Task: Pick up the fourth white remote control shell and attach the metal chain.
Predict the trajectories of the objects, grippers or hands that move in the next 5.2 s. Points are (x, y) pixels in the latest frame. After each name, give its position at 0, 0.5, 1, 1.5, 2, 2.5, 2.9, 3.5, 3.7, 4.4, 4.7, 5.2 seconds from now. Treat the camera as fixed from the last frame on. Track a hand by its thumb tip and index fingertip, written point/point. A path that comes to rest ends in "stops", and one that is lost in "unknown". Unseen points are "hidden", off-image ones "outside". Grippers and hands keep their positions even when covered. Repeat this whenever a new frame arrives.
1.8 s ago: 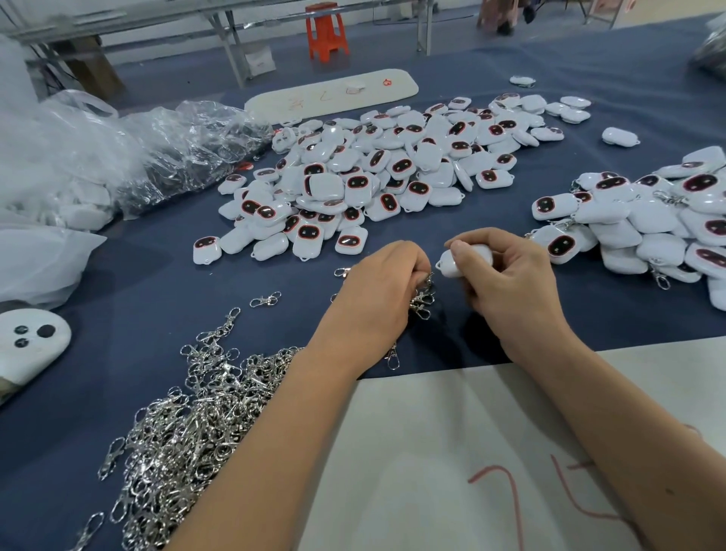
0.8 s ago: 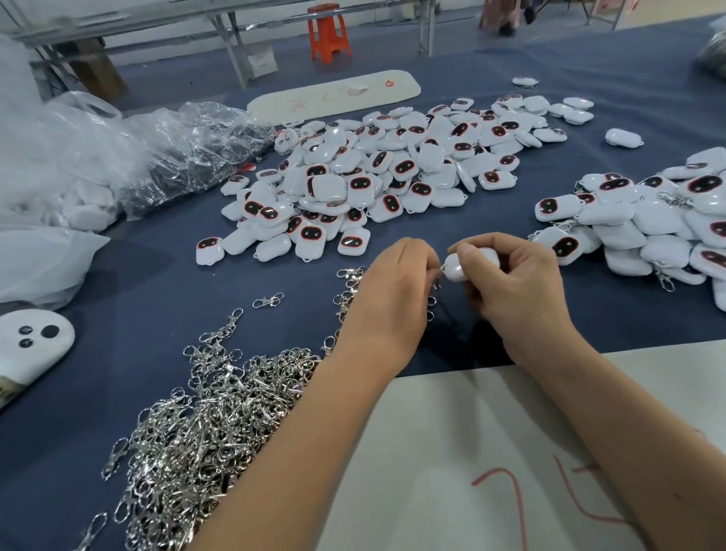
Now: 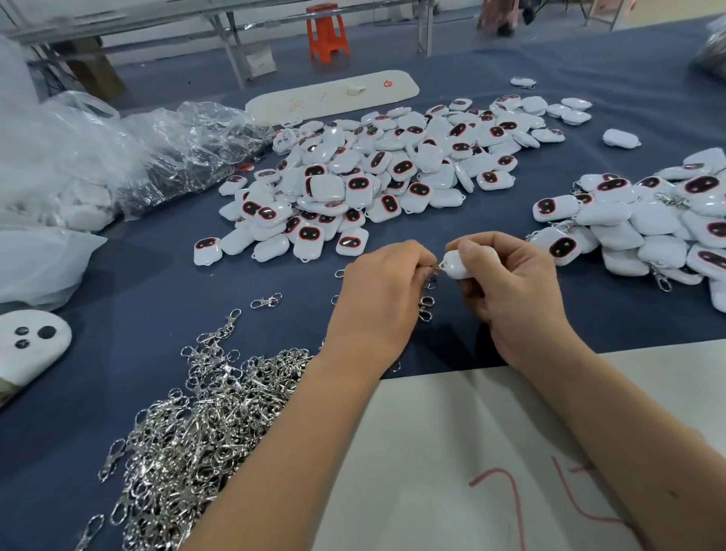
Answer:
white remote control shell: (467, 262) (466, 260) (463, 252) (455, 259) (459, 246) (452, 248) (460, 244) (453, 242) (450, 243) (452, 243) (484, 232) (574, 270)
metal keychain clasp: (436, 270) (435, 274) (430, 269) (426, 276) (433, 266) (422, 261) (426, 260) (422, 247) (419, 249) (421, 256) (444, 252) (536, 258)
left hand: (416, 265)/(426, 269) (413, 274)/(428, 277) (426, 255)/(427, 249) (409, 267)/(420, 268) (422, 257)/(425, 248) (411, 254)/(415, 246) (415, 251)/(424, 246) (421, 258)/(421, 250) (411, 255)/(420, 254) (409, 260)/(418, 255) (406, 255)/(414, 239) (384, 258)/(358, 230)
right hand: (463, 248)/(450, 257) (457, 248)/(450, 253) (461, 240)/(457, 244) (452, 245)/(451, 251) (465, 234)/(455, 237) (445, 255)/(447, 239) (462, 248)/(453, 237) (457, 249)/(445, 230) (452, 250)/(443, 233) (447, 253)/(448, 233) (475, 233)/(483, 223) (439, 266)/(446, 220)

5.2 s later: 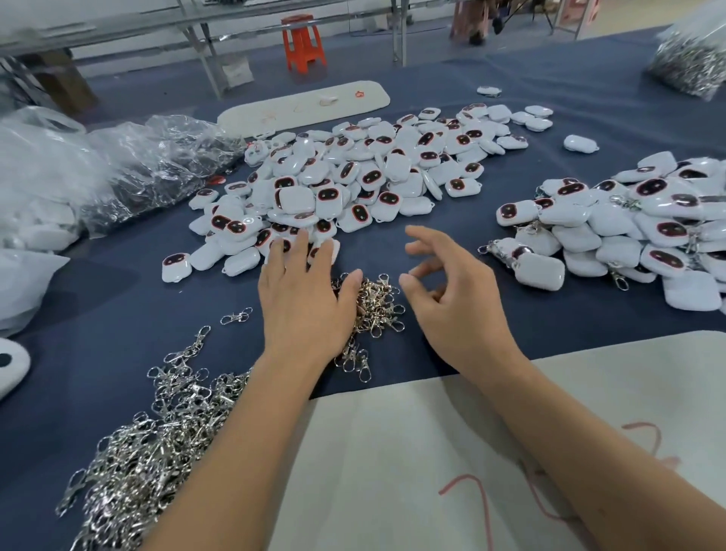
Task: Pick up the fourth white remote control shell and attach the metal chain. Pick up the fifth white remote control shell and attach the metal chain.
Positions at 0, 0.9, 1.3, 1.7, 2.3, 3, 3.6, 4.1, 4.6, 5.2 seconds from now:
white remote control shell: (323, 251) (434, 261) (432, 284) (437, 280) (445, 274) (440, 276) (439, 280) (441, 275) (442, 278) (450, 275)
metal keychain clasp: hidden (374, 284) (392, 271) (390, 272) (395, 271) (394, 274) (395, 271) (396, 269) (399, 276) (403, 273)
left hand: (354, 268)/(329, 241) (369, 286)/(376, 281) (382, 271)/(381, 270) (379, 266)/(370, 263) (382, 263)/(389, 270) (389, 278)/(389, 274) (390, 276)/(394, 276) (392, 274)/(395, 272) (391, 278)/(396, 282) (388, 266)/(397, 271)
right hand: (408, 274)/(412, 229) (410, 255)/(426, 254) (388, 278)/(390, 282) (400, 277)/(400, 277) (405, 271)/(402, 271) (403, 273)/(398, 272) (410, 266)/(405, 272) (406, 270)/(402, 273) (409, 271)/(401, 270) (412, 268)/(408, 274)

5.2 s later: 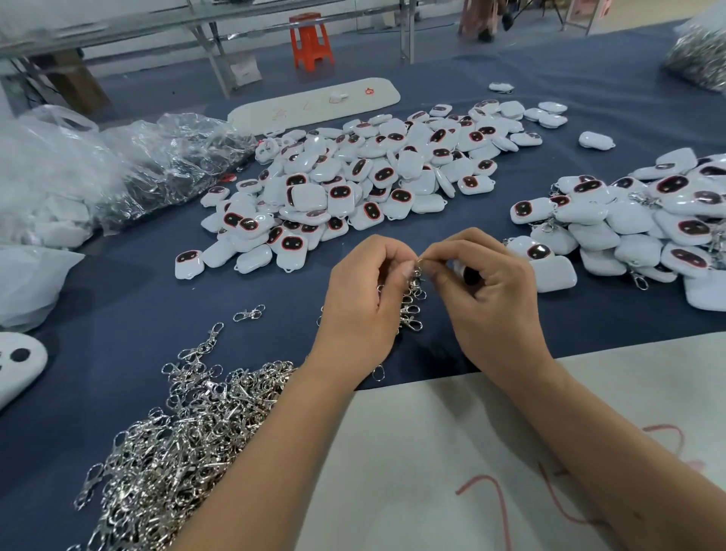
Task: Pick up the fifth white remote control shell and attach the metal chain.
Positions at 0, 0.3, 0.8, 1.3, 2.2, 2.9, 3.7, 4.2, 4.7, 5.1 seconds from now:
metal keychain clasp: (417, 270) (420, 267) (424, 263) (415, 267) (426, 296) (427, 296) (428, 293) (429, 292) (430, 294) (432, 282)
left hand: (402, 264)/(411, 269) (406, 261)/(417, 268) (405, 256)/(418, 262) (396, 259)/(409, 268) (411, 283)/(417, 292) (407, 286)/(415, 295) (411, 285)/(422, 291) (411, 283)/(421, 293) (411, 284)/(421, 292) (406, 300)/(420, 296)
right hand: (426, 266)/(422, 272) (427, 265)/(421, 268) (427, 263)/(422, 268) (449, 241)/(432, 239) (442, 251)/(457, 257) (441, 263)/(440, 272) (450, 247)/(449, 262) (453, 249)/(449, 265) (449, 257)/(446, 270) (439, 256)/(446, 269)

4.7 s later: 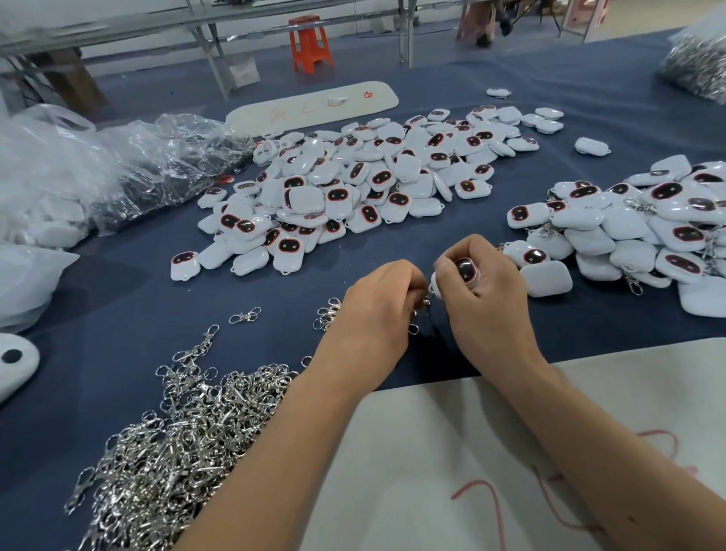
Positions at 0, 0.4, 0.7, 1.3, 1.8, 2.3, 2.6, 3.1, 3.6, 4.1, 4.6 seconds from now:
white remote control shell: (457, 273) (452, 276) (462, 267) (463, 270) (448, 272) (444, 265) (427, 265) (436, 261) (446, 257) (452, 261) (446, 268)
metal keychain clasp: (427, 298) (429, 286) (430, 278) (428, 279) (420, 274) (413, 269) (395, 261) (403, 266) (415, 275) (407, 271) (413, 272)
left hand: (407, 288)/(417, 295) (402, 303)/(417, 300) (416, 277)/(425, 279) (419, 278)/(429, 276) (390, 292)/(398, 299) (404, 270)/(402, 261) (386, 264)/(388, 255) (393, 266)/(402, 263) (405, 277)/(414, 272) (411, 277)/(420, 259) (409, 274)/(409, 274)
right hand: (446, 261)/(443, 275) (435, 260)/(443, 273) (451, 245)/(450, 265) (449, 247)/(447, 270) (425, 258)/(434, 270) (433, 253)/(432, 257) (407, 278)/(415, 253) (417, 265)/(422, 253) (431, 251)/(431, 268) (448, 233)/(439, 265) (432, 244)/(433, 271)

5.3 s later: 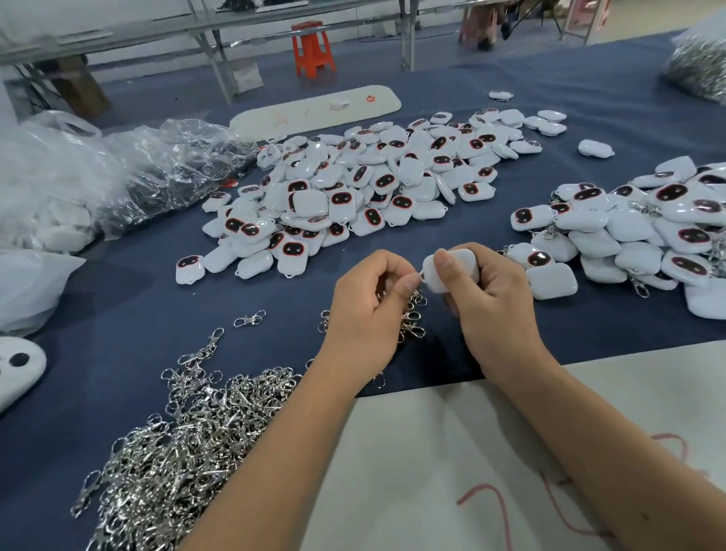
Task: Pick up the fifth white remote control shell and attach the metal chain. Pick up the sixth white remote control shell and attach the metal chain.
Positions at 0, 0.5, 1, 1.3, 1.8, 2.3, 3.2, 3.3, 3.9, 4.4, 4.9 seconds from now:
white remote control shell: (450, 270) (449, 266) (440, 270) (447, 269) (468, 259) (494, 223) stops
white remote control shell: (293, 258) (293, 258) (293, 258) (293, 258) (293, 258) (293, 252) (479, 262) (484, 261) (456, 281) (462, 279) (467, 275)
metal keychain clasp: (419, 279) (420, 276) (417, 289) (419, 289) (427, 281) (455, 268) (508, 242) stops
metal keychain clasp: hidden hidden hidden hidden hidden hidden hidden (417, 308) (411, 278) (411, 268) (409, 272)
left hand: (411, 276)/(412, 286) (425, 277)/(416, 286) (413, 287)/(410, 294) (413, 293)/(413, 296) (403, 284)/(411, 281) (330, 280)/(305, 245) (436, 324)/(423, 292) (426, 317)/(417, 303) (404, 275)/(407, 288) (401, 277)/(403, 269) (392, 280)/(385, 260)
right hand: (438, 249)/(443, 283) (431, 255)/(433, 272) (421, 261)/(425, 280) (434, 253)/(433, 281) (456, 241)/(459, 272) (450, 260)/(471, 226) (464, 257)/(467, 242) (476, 253)/(482, 246) (416, 275)/(411, 285) (422, 266)/(420, 274) (427, 266)/(428, 272)

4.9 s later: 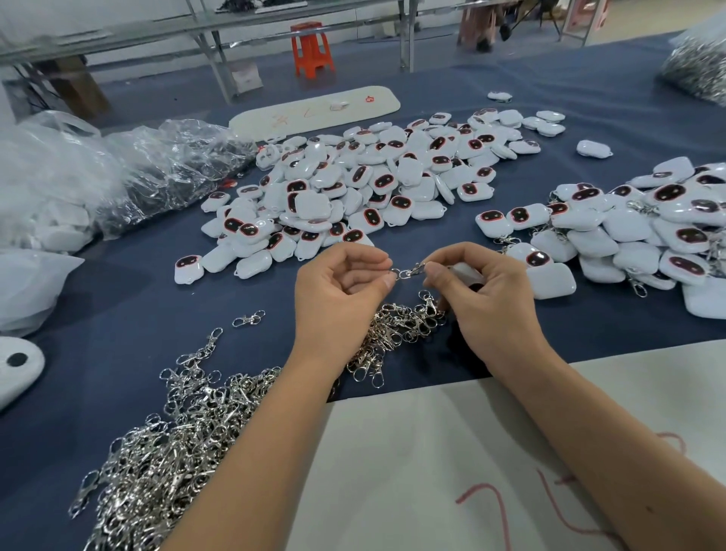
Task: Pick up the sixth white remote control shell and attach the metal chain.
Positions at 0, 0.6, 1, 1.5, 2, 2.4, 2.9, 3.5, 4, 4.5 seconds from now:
white remote control shell: (466, 274) (458, 281) (456, 283) (455, 284) (455, 284) (451, 286) (460, 280) (457, 280) (459, 285) (457, 288)
left hand: (391, 280)/(384, 259) (400, 283)/(398, 273) (406, 280)/(407, 278) (404, 285)/(411, 281) (405, 286)/(411, 280) (399, 290)/(403, 286) (404, 280)/(409, 282) (405, 278)/(412, 282) (399, 275)/(407, 280) (400, 272)/(404, 283)
right hand: (426, 265)/(427, 271) (420, 275)/(415, 276) (420, 277)/(411, 274) (417, 276)/(413, 279) (422, 278)/(416, 278) (424, 278)/(416, 275) (421, 274)/(414, 269) (417, 276)/(414, 280) (416, 277)/(414, 279) (431, 276)/(421, 278)

